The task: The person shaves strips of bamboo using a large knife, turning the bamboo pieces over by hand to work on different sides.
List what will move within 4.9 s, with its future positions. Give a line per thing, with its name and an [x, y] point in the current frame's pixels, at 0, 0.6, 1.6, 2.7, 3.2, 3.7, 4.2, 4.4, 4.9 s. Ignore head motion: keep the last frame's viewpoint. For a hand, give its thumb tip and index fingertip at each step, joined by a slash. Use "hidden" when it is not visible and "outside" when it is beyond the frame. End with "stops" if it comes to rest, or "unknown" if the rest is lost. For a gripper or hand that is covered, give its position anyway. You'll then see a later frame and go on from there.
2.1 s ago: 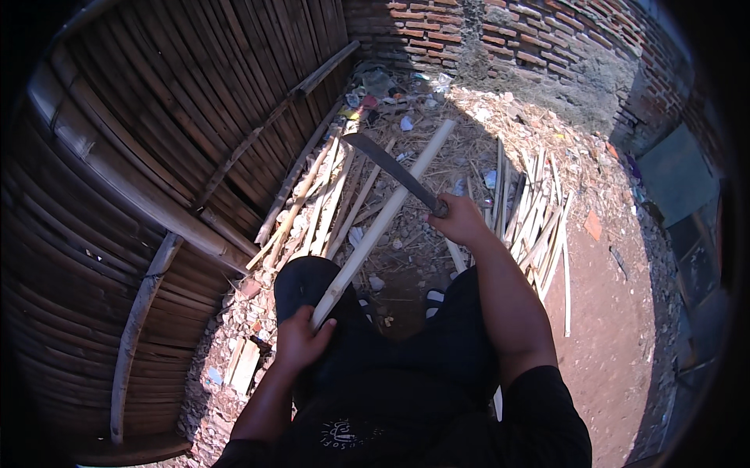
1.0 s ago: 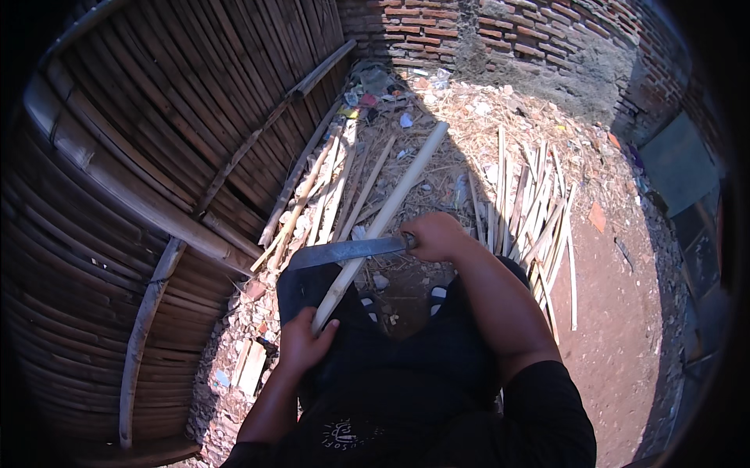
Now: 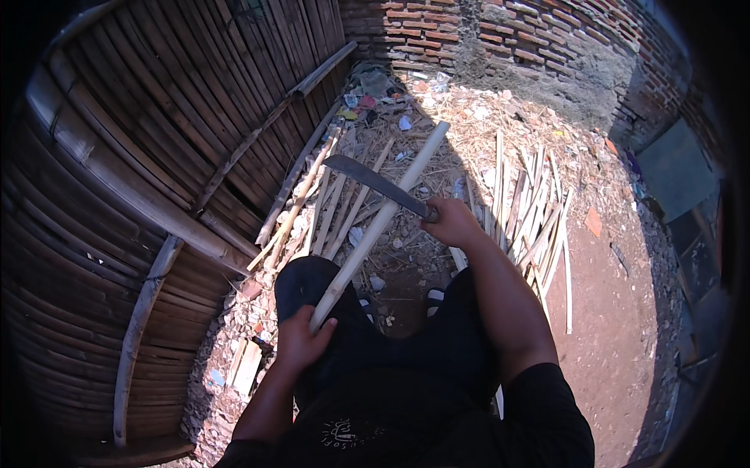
large machete knife: [384, 187] [394, 174] [347, 259] [393, 178] [384, 194] [349, 262] [364, 216] [348, 260] [358, 231]
right hand: [421, 228]/[427, 213] [424, 221]/[431, 208] [405, 257]/[403, 241] [425, 221]/[432, 208] [425, 231]/[429, 217] [405, 258]/[405, 243] [417, 240]/[417, 224] [407, 256]/[404, 241] [413, 246]/[413, 231]

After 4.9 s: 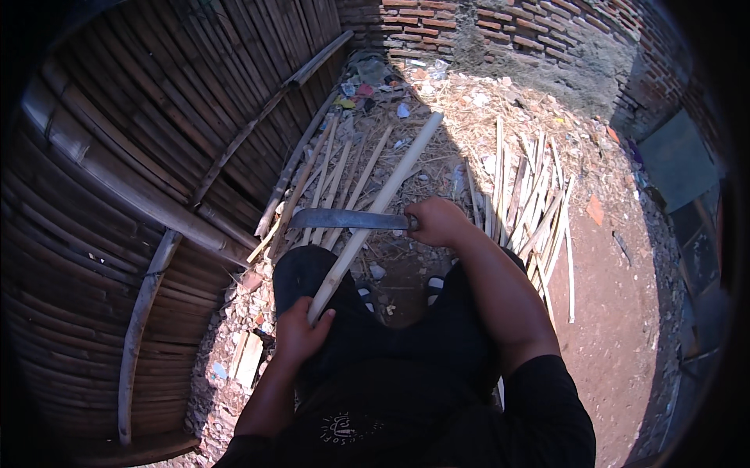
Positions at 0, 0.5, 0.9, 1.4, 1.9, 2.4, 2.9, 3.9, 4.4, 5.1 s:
large machete knife: [355, 220] [397, 156] [349, 241] [348, 238] [383, 172] [397, 156] [361, 206] [355, 224] [397, 147] [370, 183]
right hand: [411, 234]/[412, 218] [426, 205]/[437, 195] [404, 242]/[405, 227] [404, 244]/[406, 228] [419, 216]/[429, 202] [423, 207]/[433, 197] [410, 230]/[415, 217] [408, 237]/[412, 221] [428, 200]/[437, 192] [417, 223]/[424, 211]

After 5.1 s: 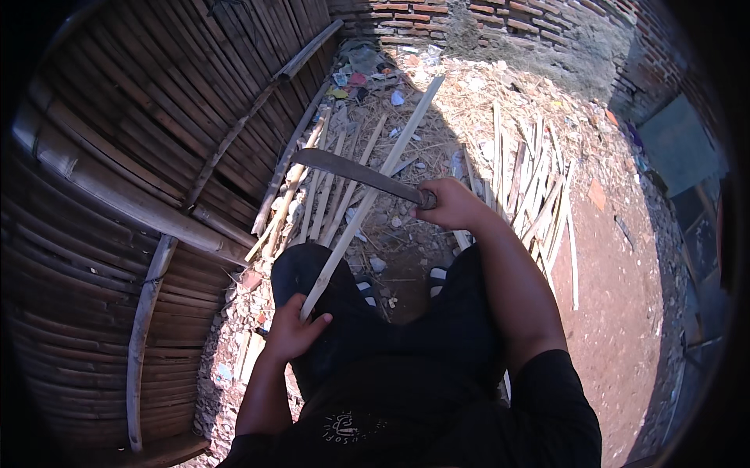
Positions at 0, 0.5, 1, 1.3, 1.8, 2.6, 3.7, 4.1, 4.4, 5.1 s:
large machete knife: [366, 175] [478, 111] [518, 254] [502, 246] [504, 244] [502, 230] [626, 149] [613, 91] [559, 76] [387, 125]
wide pale bamboo strip: [371, 193] [292, 137] hidden hidden hidden hidden hidden hidden hidden hidden
thin bamboo strip: hidden hidden hidden hidden hidden hidden [624, 140] [574, 91] [506, 72] [374, 124]
left hand: [328, 318]/[312, 311] [257, 225]/[242, 210] [280, 240]/[278, 238] [281, 236]/[280, 237] [274, 240]/[274, 245] [267, 246]/[267, 250] [335, 224]/[323, 213] [468, 201]/[445, 155] [426, 214]/[402, 189] [356, 230]/[347, 239]
right hand: [417, 215]/[423, 203] [487, 180]/[496, 179] [507, 286]/[517, 288] [493, 276]/[499, 280] [496, 277]/[502, 277] [497, 262]/[503, 266] [591, 179]/[596, 183] [543, 102]/[550, 113] [463, 112]/[475, 124] [423, 177]/[438, 169]

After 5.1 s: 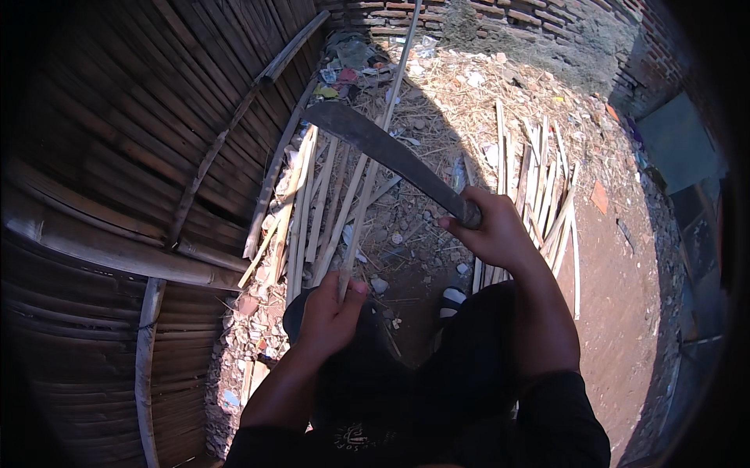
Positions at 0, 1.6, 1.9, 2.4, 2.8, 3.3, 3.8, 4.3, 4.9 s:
large machete knife: [396, 157] [355, 268] [347, 294] [364, 246] [376, 208] [356, 254] [344, 304] [372, 231] [386, 209]
thin bamboo strip: [379, 152] [367, 221] [366, 229] [387, 217] [377, 205] [375, 213] [381, 218] [383, 222] [379, 215]
left hand: [363, 284]/[353, 290] [314, 367]/[306, 377] [309, 363]/[303, 375] [310, 358]/[308, 370] stops
right hand: [440, 225]/[456, 212] [421, 277]/[418, 258] [415, 293]/[408, 271] [427, 270]/[423, 248] [425, 256]/[430, 233] [415, 276]/[419, 253] [406, 305]/[405, 278] [433, 265]/[435, 242] [436, 255]/[439, 229]

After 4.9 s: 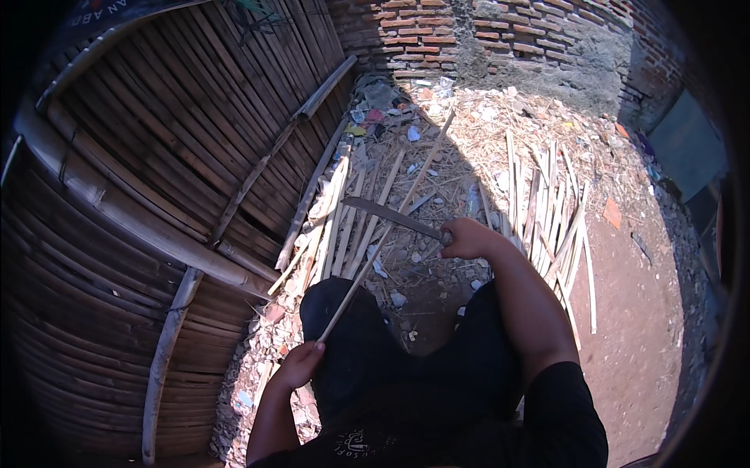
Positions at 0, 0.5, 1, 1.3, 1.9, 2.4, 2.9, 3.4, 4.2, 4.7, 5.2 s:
large machete knife: [398, 218] [417, 197] [370, 263] [404, 213] [414, 200] [394, 215] [372, 263] [365, 280] [374, 257] [359, 292] [390, 232]
right hand: [442, 256]/[445, 236] [445, 244]/[452, 227] [425, 278]/[425, 258] [445, 252]/[448, 235] [445, 244]/[450, 229] [436, 255]/[440, 238] [426, 276]/[426, 257] [425, 289]/[420, 268] [428, 272]/[427, 254] [421, 294]/[415, 275] [438, 264]/[437, 247]

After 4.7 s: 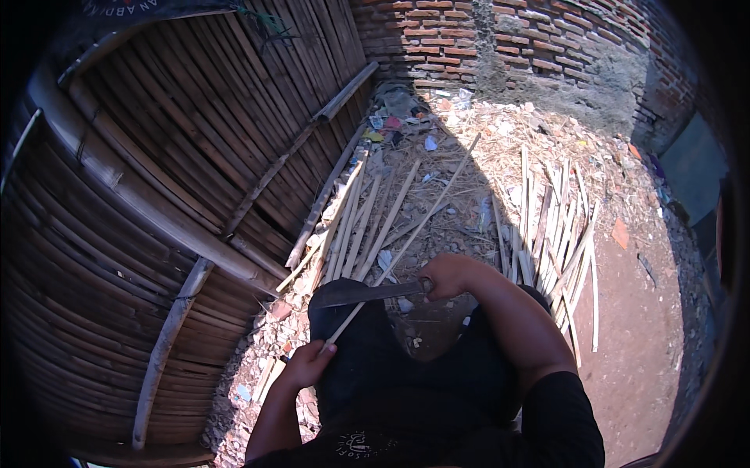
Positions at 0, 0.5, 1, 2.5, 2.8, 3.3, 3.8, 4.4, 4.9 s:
large machete knife: [370, 294] [404, 238] [430, 208] [390, 255] [394, 249] [369, 297] [384, 268] [398, 262] [427, 219]
left hand: [334, 346]/[326, 357] [336, 345]/[329, 356] [335, 345]/[329, 354] [340, 355]/[329, 357] [340, 355]/[329, 358] [338, 355]/[327, 358] [342, 355]/[329, 357] stops
right hand: [431, 300]/[426, 282] [449, 272]/[449, 255] [458, 255]/[464, 240] [439, 285]/[438, 263] [439, 277]/[441, 259] [427, 304]/[423, 284] [437, 292]/[435, 271] [446, 289]/[446, 267] [458, 262]/[469, 248]

